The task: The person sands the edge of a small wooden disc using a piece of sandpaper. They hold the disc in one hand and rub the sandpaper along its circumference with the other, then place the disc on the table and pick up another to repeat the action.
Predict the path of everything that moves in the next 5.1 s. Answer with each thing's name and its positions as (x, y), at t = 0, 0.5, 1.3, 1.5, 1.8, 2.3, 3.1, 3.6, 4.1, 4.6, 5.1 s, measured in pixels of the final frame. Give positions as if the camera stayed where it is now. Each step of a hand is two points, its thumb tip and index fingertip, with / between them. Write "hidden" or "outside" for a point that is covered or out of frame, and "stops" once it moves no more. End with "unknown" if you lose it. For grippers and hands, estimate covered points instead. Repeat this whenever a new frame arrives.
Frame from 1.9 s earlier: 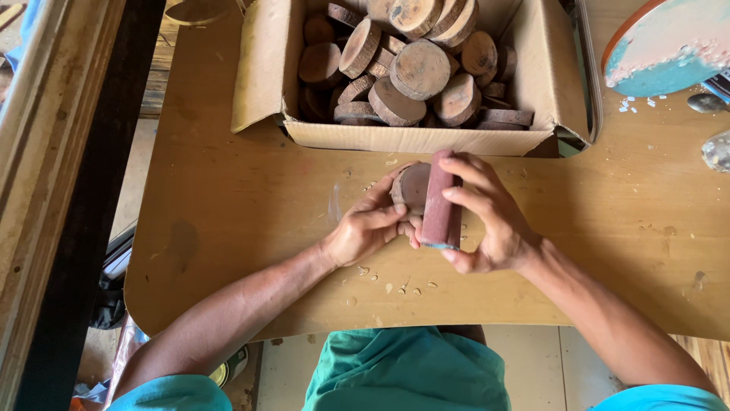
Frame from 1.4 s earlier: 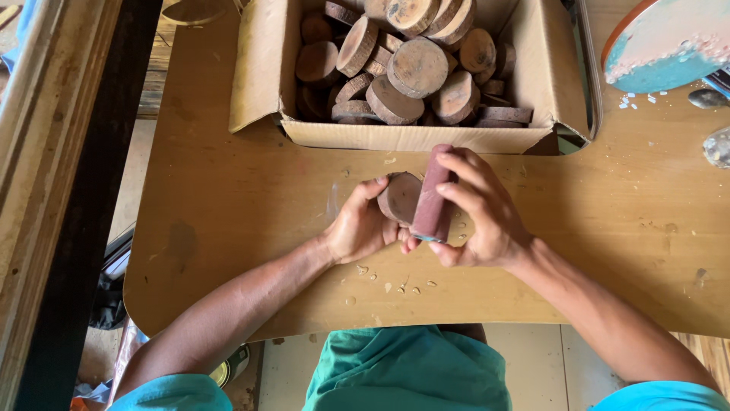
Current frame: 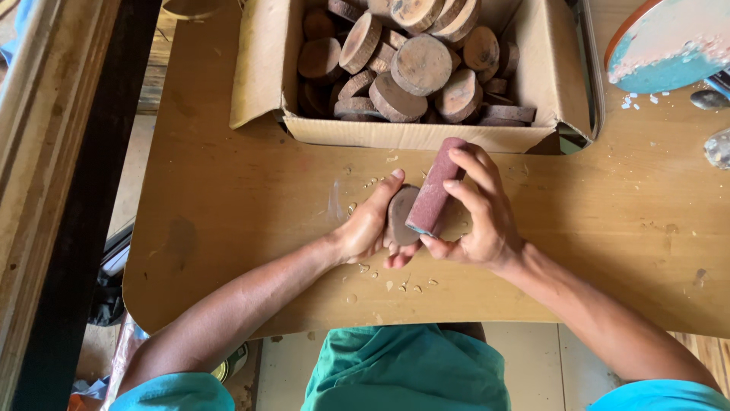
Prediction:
maroon sandpaper rolled around a blue tube: (437, 187) (440, 180) (441, 178) (423, 201) (424, 197) (417, 208) (424, 196) (414, 215) (421, 219) (439, 187) (445, 172)
left hand: (400, 172)/(427, 228) (391, 179)/(417, 189) (395, 169)/(420, 224) (396, 169)/(414, 223) (402, 174)/(415, 223) (403, 175)/(414, 226) (401, 175)/(415, 221) (399, 176)/(410, 221) (400, 174)/(414, 220) (397, 171)/(417, 223) (396, 173)/(426, 213)
right hand: (420, 236)/(448, 181) (420, 227)/(450, 172) (419, 229)/(449, 174) (409, 249)/(433, 195) (406, 250)/(431, 194) (405, 256)/(428, 202) (408, 249)/(434, 193) (405, 263)/(422, 209) (415, 265)/(426, 217) (422, 235)/(444, 183) (420, 219)/(452, 167)

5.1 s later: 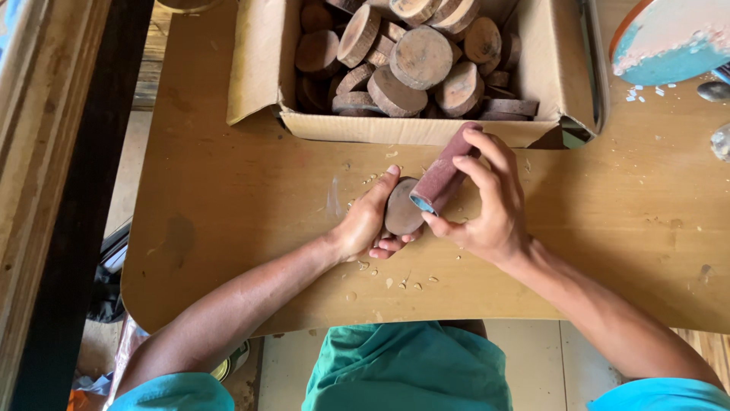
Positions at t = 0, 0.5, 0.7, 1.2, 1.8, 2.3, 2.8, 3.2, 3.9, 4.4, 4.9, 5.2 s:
maroon sandpaper rolled around a blue tube: (446, 169) (447, 167) (422, 199) (429, 189) (437, 175) (420, 209) (418, 216) (434, 188) (432, 189) (438, 179) (437, 180) (447, 166)
right hand: (421, 216)/(453, 163) (421, 215)/(456, 161) (407, 248)/(431, 191) (412, 237)/(439, 179) (415, 233)/(445, 170) (411, 262)/(423, 211) (409, 263)/(423, 214) (417, 243)/(461, 191) (419, 240)/(450, 190) (418, 235)/(456, 184) (417, 233)/(457, 186) (422, 217)/(466, 174)

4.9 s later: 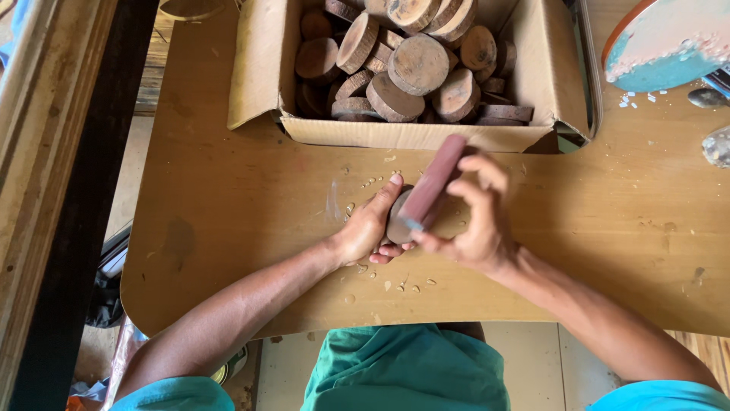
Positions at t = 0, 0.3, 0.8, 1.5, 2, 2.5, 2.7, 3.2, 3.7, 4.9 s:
maroon sandpaper rolled around a blue tube: (435, 183) (444, 168) (451, 166) (446, 167) (443, 172) (429, 185) (441, 172) (427, 195) (410, 228) (444, 168)
right hand: (415, 234)/(454, 188) (419, 219)/(463, 176) (420, 214)/(466, 173) (417, 218)/(459, 175) (417, 221)/(455, 180) (412, 230)/(446, 185) (420, 220)/(454, 177) (416, 248)/(436, 202) (407, 269)/(417, 230) (422, 218)/(453, 178)

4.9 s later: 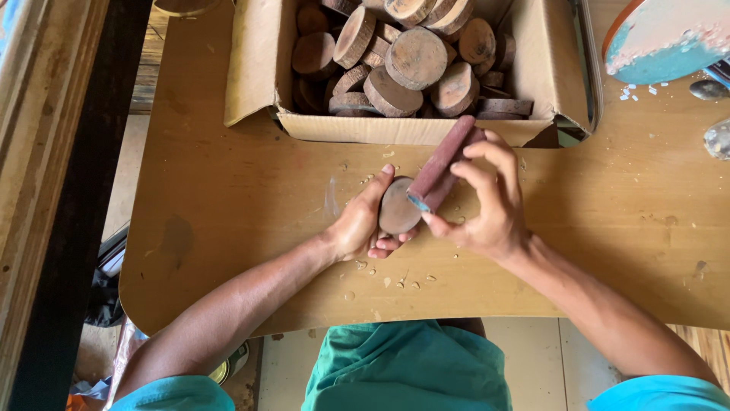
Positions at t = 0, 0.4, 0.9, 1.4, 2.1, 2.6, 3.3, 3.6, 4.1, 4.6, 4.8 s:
maroon sandpaper rolled around a blue tube: (444, 163) (447, 163) (437, 175) (413, 196) (442, 158) (441, 162) (454, 151) (420, 191) (415, 203) (429, 184) (414, 206)
left hand: (390, 171)/(424, 205) (387, 168)/(421, 211) (386, 168)/(417, 215) (394, 177)/(418, 207) (398, 173)/(424, 204) (397, 175)/(424, 205) (397, 177)/(425, 207) (395, 177)/(422, 206) (391, 176)/(415, 211) stops
right hand: (422, 214)/(453, 173) (424, 215)/(456, 172) (419, 224)/(447, 182) (403, 242)/(428, 196) (416, 210)/(454, 166) (416, 219)/(450, 170) (426, 199)/(467, 155) (408, 234)/(435, 191) (409, 250)/(426, 205) (415, 237)/(437, 188) (408, 256)/(425, 208)

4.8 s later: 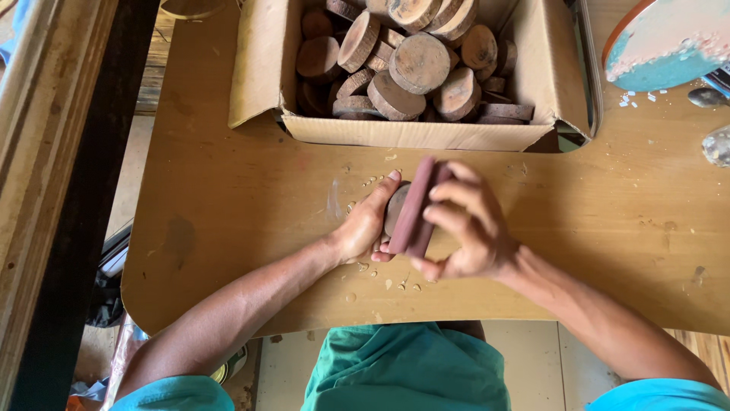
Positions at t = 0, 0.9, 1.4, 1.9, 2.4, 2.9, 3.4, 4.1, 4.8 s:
maroon sandpaper rolled around a blue tube: (416, 208) (416, 200) (435, 168) (432, 178) (418, 203) (440, 177) (443, 183) (440, 177) (434, 188)
right hand: (411, 258)/(427, 210) (406, 246)/(429, 200) (414, 217)/(449, 175) (413, 224)/(445, 184) (409, 249)/(429, 205) (425, 228)/(449, 185) (425, 237)/(446, 191) (422, 226)/(449, 183) (414, 233)/(445, 192)

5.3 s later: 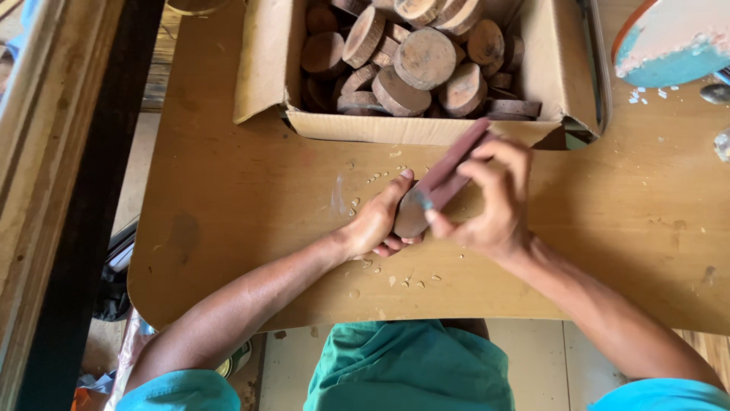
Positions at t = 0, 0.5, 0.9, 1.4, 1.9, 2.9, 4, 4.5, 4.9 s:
small round wooden disc: (412, 211) (412, 210) (411, 210) (415, 194) (410, 198) (410, 204) (427, 207) (423, 210) (422, 214)
maroon sandpaper rolled around a blue tube: (455, 164) (459, 163) (459, 161) (486, 150) (490, 149) (485, 153) (466, 160) (446, 179) (440, 190)
left hand: (409, 171)/(425, 219) (407, 172)/(423, 221) (406, 173)/(420, 222) (397, 163)/(439, 181) (414, 188)/(427, 181) (429, 206)/(425, 186) (427, 238)/(441, 176) (427, 236)/(445, 174) (430, 242)/(448, 176)
right hand: (429, 214)/(463, 174) (432, 210)/(466, 172) (431, 206)/(464, 168) (456, 194)/(497, 150) (461, 197)/(503, 151) (457, 201)/(498, 155) (436, 204)/(468, 167) (425, 218)/(452, 180) (423, 233)/(445, 191)

